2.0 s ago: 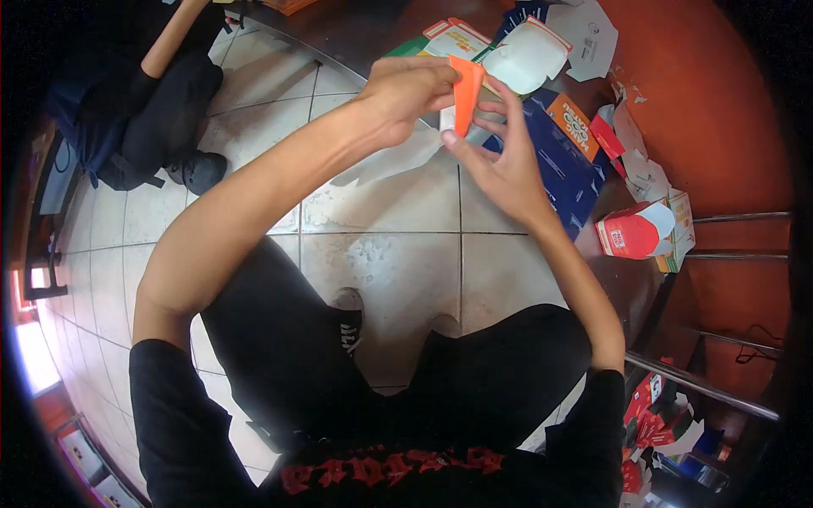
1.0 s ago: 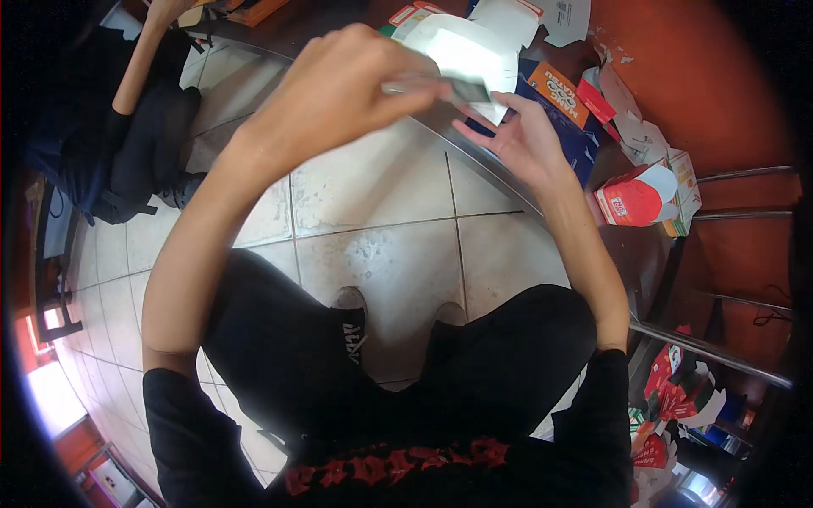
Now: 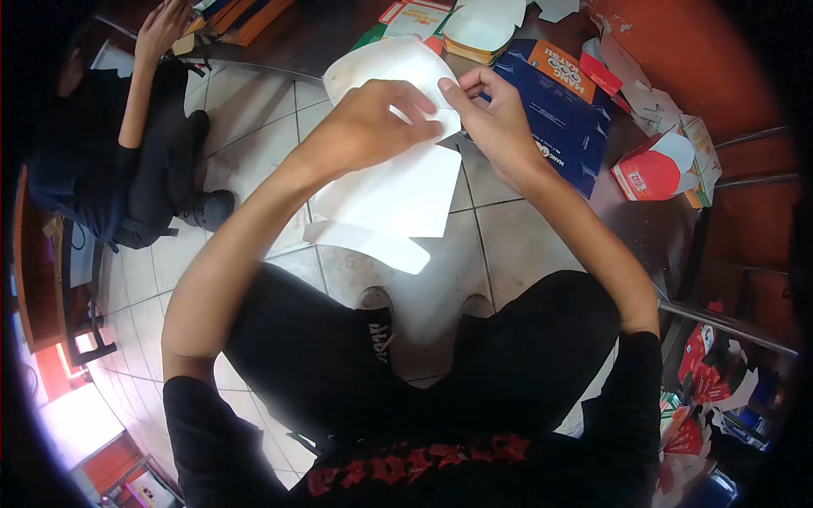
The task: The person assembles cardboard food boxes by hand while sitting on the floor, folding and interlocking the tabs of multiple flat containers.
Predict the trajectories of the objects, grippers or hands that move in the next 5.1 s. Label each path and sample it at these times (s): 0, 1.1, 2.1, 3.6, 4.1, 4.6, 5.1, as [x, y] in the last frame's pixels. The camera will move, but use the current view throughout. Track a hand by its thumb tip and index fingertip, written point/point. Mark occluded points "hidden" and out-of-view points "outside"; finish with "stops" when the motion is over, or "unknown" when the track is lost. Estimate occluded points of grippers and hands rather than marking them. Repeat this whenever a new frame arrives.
white, orange and green cardboard food box: [400, 152] [384, 133] [403, 137] [411, 136] [420, 147] [436, 97] [448, 82]
left hand: [447, 129]/[426, 121] [410, 119]/[416, 119] [425, 111]/[431, 102] [446, 90]/[410, 81] [431, 97]/[412, 82] [390, 89]/[378, 85] [404, 102]/[386, 92]
right hand: [441, 86]/[453, 93] [435, 115]/[436, 102] [442, 99]/[450, 81] [453, 101]/[429, 71] [461, 140]/[453, 115] [495, 69]/[480, 51] [509, 48]/[520, 35]

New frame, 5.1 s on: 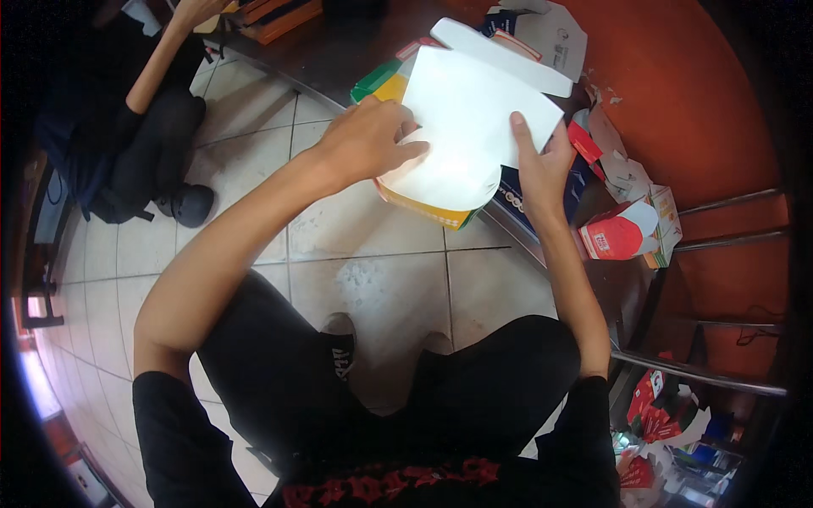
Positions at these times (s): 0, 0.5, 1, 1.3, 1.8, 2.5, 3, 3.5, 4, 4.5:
white, orange and green cardboard food box: [460, 133] [442, 162] [435, 136] [435, 136] [417, 111] [408, 102] [396, 98] [426, 110] [434, 124] [391, 118]
left hand: [416, 142]/[401, 129] [448, 92]/[452, 93] [457, 101]/[455, 66] [466, 103]/[436, 63] [468, 104]/[457, 82] [476, 110]/[473, 88] [471, 109]/[482, 87] [461, 106]/[473, 92] [461, 112]/[469, 99] [451, 119]/[465, 102]
right hand: [521, 115]/[531, 104] [469, 134]/[471, 111] [483, 118]/[485, 113] [498, 109]/[497, 103] [494, 106]/[485, 98] [487, 115]/[486, 107] [487, 116]/[488, 110] [492, 110]/[489, 101] [488, 114]/[481, 108] [470, 125]/[466, 122]

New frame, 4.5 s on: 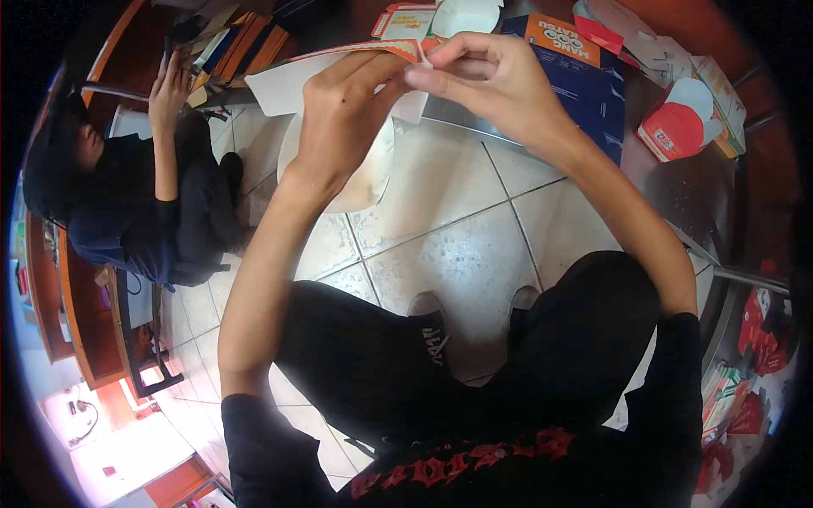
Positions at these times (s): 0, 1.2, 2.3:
white, orange and green cardboard food box: [343, 112] [523, 96] [407, 46]
left hand: [407, 78]/[405, 56] [483, 150]/[517, 103] [390, 77]/[386, 70]
right hand: [417, 75]/[422, 73] [501, 40]/[498, 26] [453, 66]/[447, 54]

